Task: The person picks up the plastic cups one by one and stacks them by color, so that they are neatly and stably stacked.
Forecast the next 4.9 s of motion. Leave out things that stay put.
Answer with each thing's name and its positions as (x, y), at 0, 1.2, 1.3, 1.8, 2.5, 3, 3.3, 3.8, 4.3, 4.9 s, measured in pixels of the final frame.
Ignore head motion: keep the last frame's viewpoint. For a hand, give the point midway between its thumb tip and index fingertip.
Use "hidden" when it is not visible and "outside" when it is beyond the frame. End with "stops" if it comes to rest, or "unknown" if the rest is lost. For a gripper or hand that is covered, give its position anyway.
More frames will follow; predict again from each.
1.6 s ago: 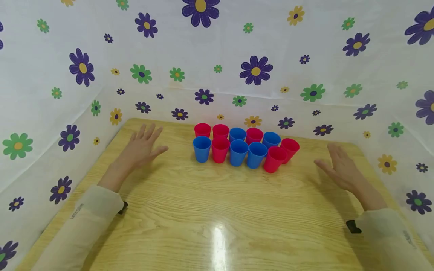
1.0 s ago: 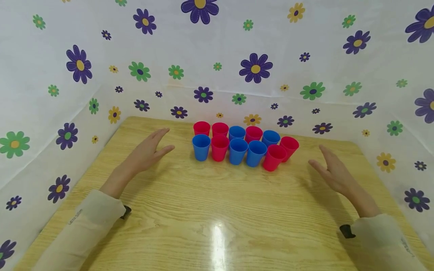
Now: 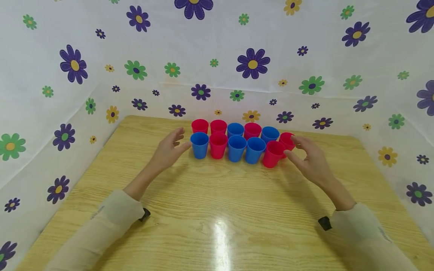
blue plastic cup: (199, 145) (200, 145) (200, 145) (199, 146) (195, 152) (192, 155) (190, 156) (188, 158) (185, 161) (185, 161)
blue plastic cup: (254, 151) (254, 151) (254, 151) (255, 150) (255, 153) (256, 155) (256, 159) (247, 162) (234, 159) (209, 143)
left hand: (190, 135) (202, 138) (202, 138) (202, 140) (199, 145) (196, 148) (195, 148) (193, 151) (189, 154) (188, 155)
right hand: (286, 145) (258, 144) (257, 144) (254, 145) (255, 148) (256, 151) (255, 155) (246, 155) (232, 152) (208, 136)

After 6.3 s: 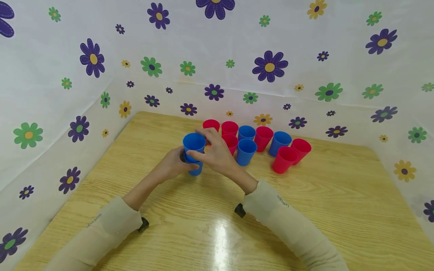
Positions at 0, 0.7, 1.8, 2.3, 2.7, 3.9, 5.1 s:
blue plastic cup: (280, 142) (280, 142) (280, 142) (280, 142) (280, 142) (280, 141) (287, 134)
right hand: (194, 141) (201, 143) (270, 128) (287, 126) (290, 129) (279, 136) (284, 128)

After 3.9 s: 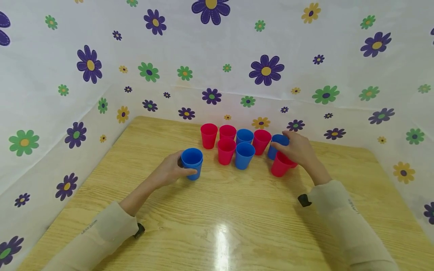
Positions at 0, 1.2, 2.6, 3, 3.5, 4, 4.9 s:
blue plastic cup: (277, 145) (284, 138) (295, 137) (295, 147) (285, 161) (265, 166) (235, 158)
right hand: (277, 139) (282, 131) (293, 127) (291, 137) (281, 153) (261, 158) (230, 150)

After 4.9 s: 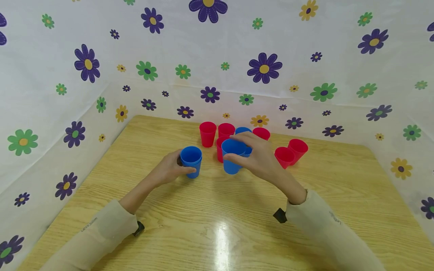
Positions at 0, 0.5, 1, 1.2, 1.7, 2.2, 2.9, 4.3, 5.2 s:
blue plastic cup: (233, 156) (216, 147) (198, 142) (192, 141) (191, 144) (191, 151) (190, 152) hidden (191, 151)
right hand: (229, 147) (212, 137) (194, 133) (188, 132) (187, 136) (188, 143) (206, 144) (246, 144) (244, 147)

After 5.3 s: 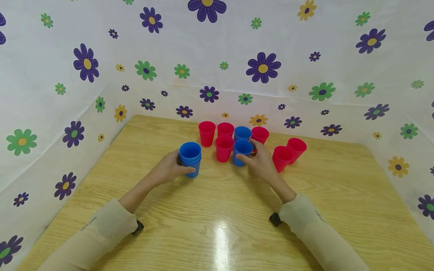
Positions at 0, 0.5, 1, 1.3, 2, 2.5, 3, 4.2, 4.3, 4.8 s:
blue plastic cup: (242, 152) (243, 153) (248, 158) (251, 163) (246, 175) (236, 173) (226, 165) (198, 143) (195, 141) (189, 136)
right hand: (243, 147) (243, 148) (247, 153) (250, 158) (246, 169) (235, 167) (225, 159) (198, 136) (195, 134) (189, 128)

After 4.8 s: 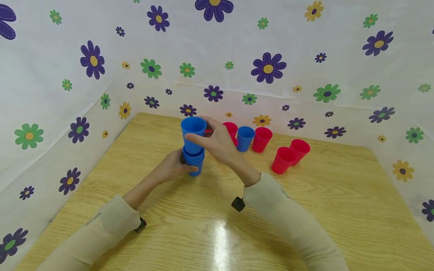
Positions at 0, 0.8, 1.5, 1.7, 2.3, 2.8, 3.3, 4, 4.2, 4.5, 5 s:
blue plastic cup: (194, 135) (194, 140) (194, 147) stops
right hand: (193, 127) (195, 133) (197, 141) (202, 140) (236, 128) (251, 126) (248, 127) (244, 130) stops

